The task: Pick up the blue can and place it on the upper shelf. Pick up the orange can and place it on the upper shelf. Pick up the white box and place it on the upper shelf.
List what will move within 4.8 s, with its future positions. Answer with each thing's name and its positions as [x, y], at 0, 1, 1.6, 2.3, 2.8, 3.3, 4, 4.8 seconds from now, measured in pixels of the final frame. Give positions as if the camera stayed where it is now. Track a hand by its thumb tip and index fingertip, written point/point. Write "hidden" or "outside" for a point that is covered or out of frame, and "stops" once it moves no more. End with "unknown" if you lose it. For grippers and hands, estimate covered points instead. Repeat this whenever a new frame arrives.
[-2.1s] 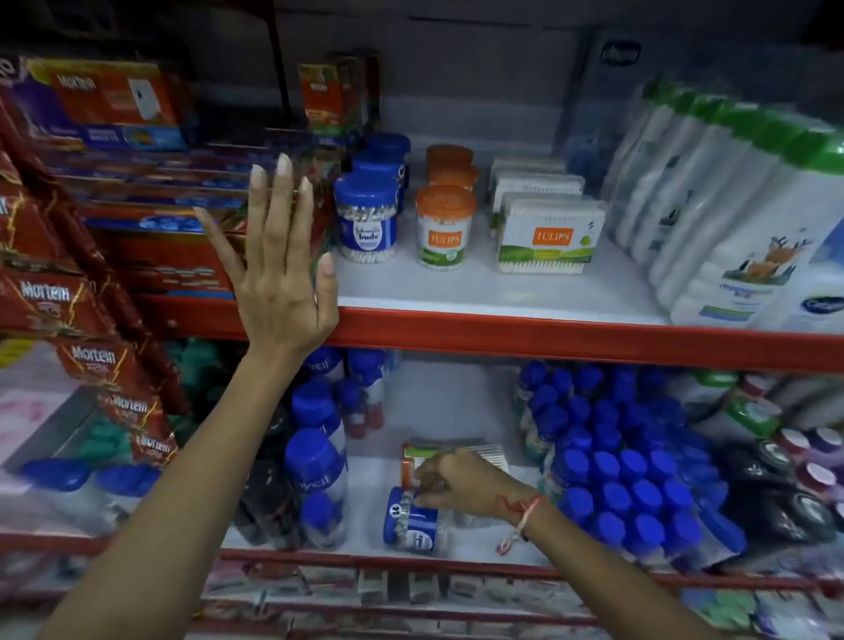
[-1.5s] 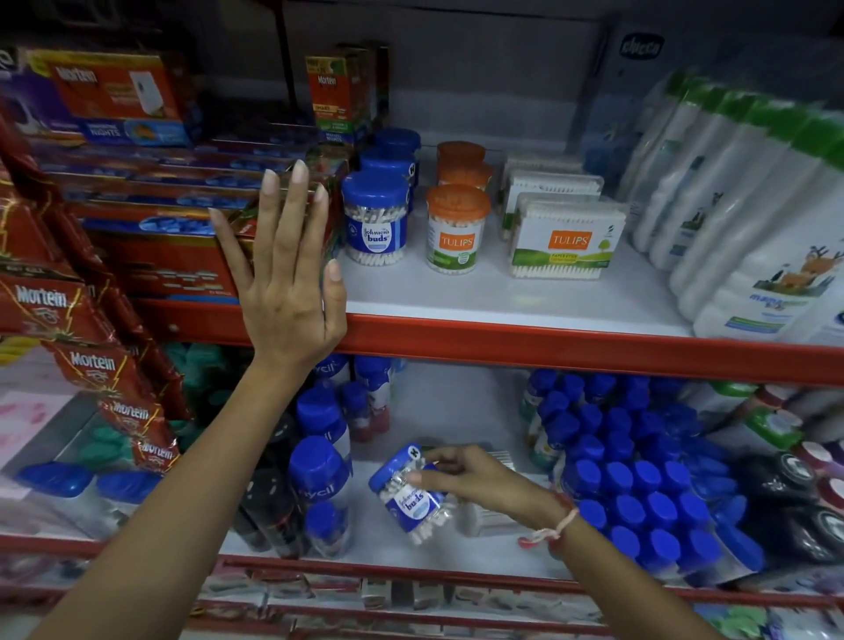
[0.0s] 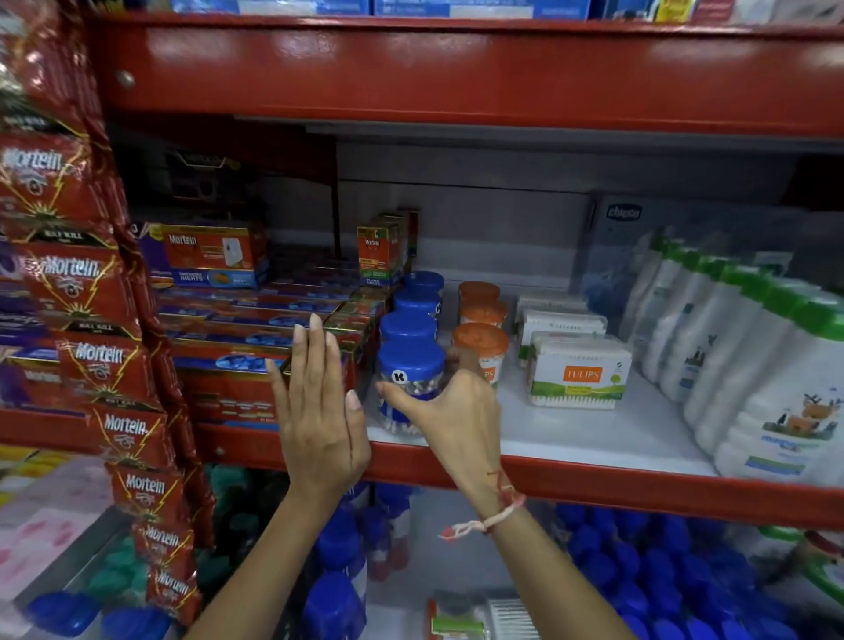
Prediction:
orange-lidded Tulips can: [455, 623] [455, 623] [439, 609] [476, 458] [473, 415] [492, 401] stops
left hand: [343, 381]/[317, 329] [345, 380]/[336, 331] stops
right hand: [377, 382]/[427, 359] [433, 613]/[433, 568] [434, 602]/[435, 581] [510, 406]/[438, 402] [493, 390]/[455, 373] [468, 398]/[510, 359] [485, 564]/[487, 555] [507, 608]/[511, 604]

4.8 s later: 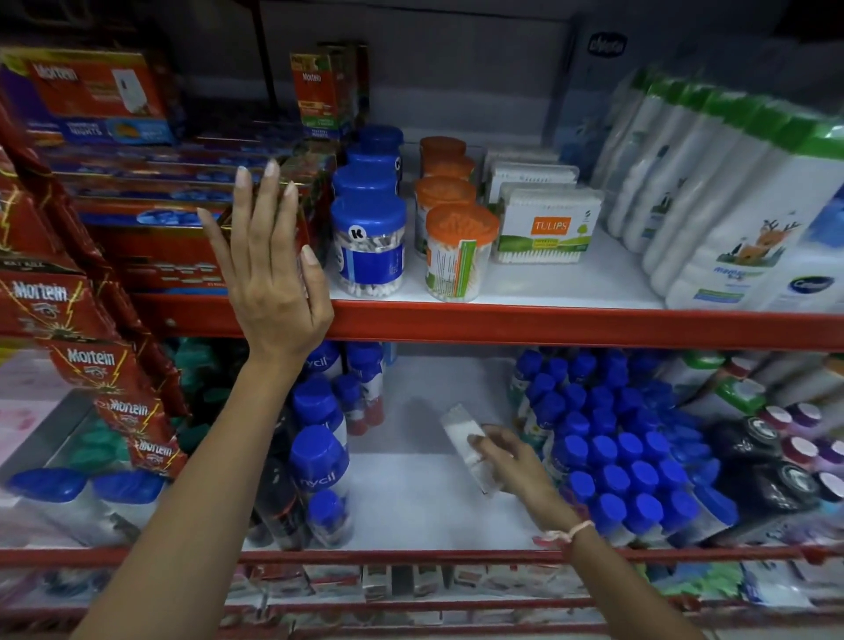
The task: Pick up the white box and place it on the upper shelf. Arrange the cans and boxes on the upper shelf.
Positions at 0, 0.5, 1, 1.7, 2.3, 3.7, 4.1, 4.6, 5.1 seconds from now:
blue-lidded cotton buds can: [369, 244] [369, 244] [369, 244] [369, 244] [369, 244] [368, 247] [354, 249] stops
white Tulips cotton swab box: [472, 449] [507, 416] [580, 345] [676, 184] [589, 232] [622, 187] stops
right hand: [472, 439]/[476, 437] [522, 354]/[462, 380] [577, 295]/[492, 310] [637, 192]/[635, 180] [582, 195]/[602, 218] [335, 229]/[371, 177] [325, 235]/[356, 164] [384, 180]/[441, 147] [427, 238]/[443, 172]

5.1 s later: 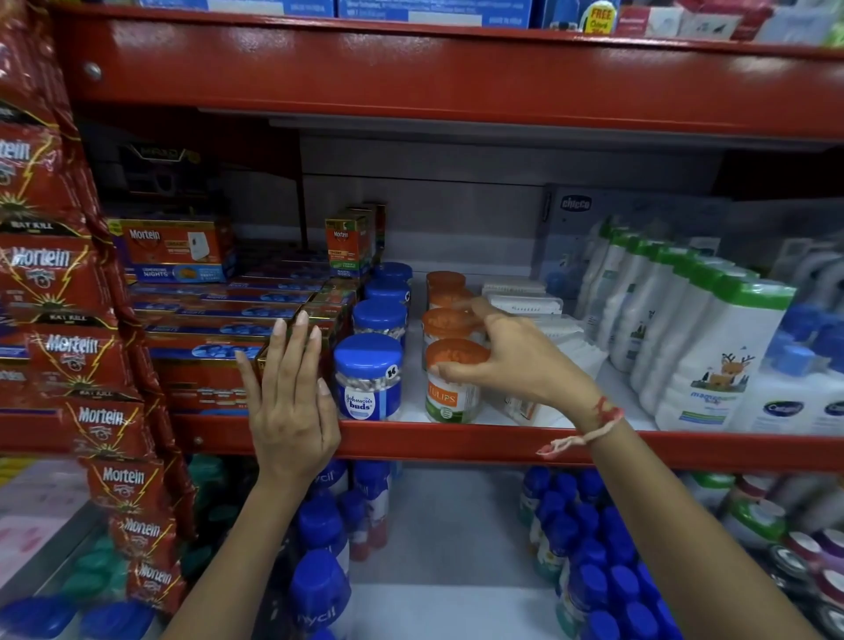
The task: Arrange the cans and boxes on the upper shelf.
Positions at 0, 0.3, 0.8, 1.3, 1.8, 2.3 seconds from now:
white Tulips cotton swab box: [575, 366] [575, 366] [575, 366] [570, 372] [639, 297] [616, 370]
left hand: [315, 372]/[303, 325] [315, 373]/[303, 325] [316, 373]/[299, 327] [463, 296]/[485, 314] [547, 302]/[546, 296] [546, 387]/[529, 364]
right hand: [432, 368]/[446, 311] [434, 379]/[436, 321] [442, 385]/[451, 306] [520, 399]/[593, 316] [642, 320]/[599, 282] [631, 343]/[606, 339]

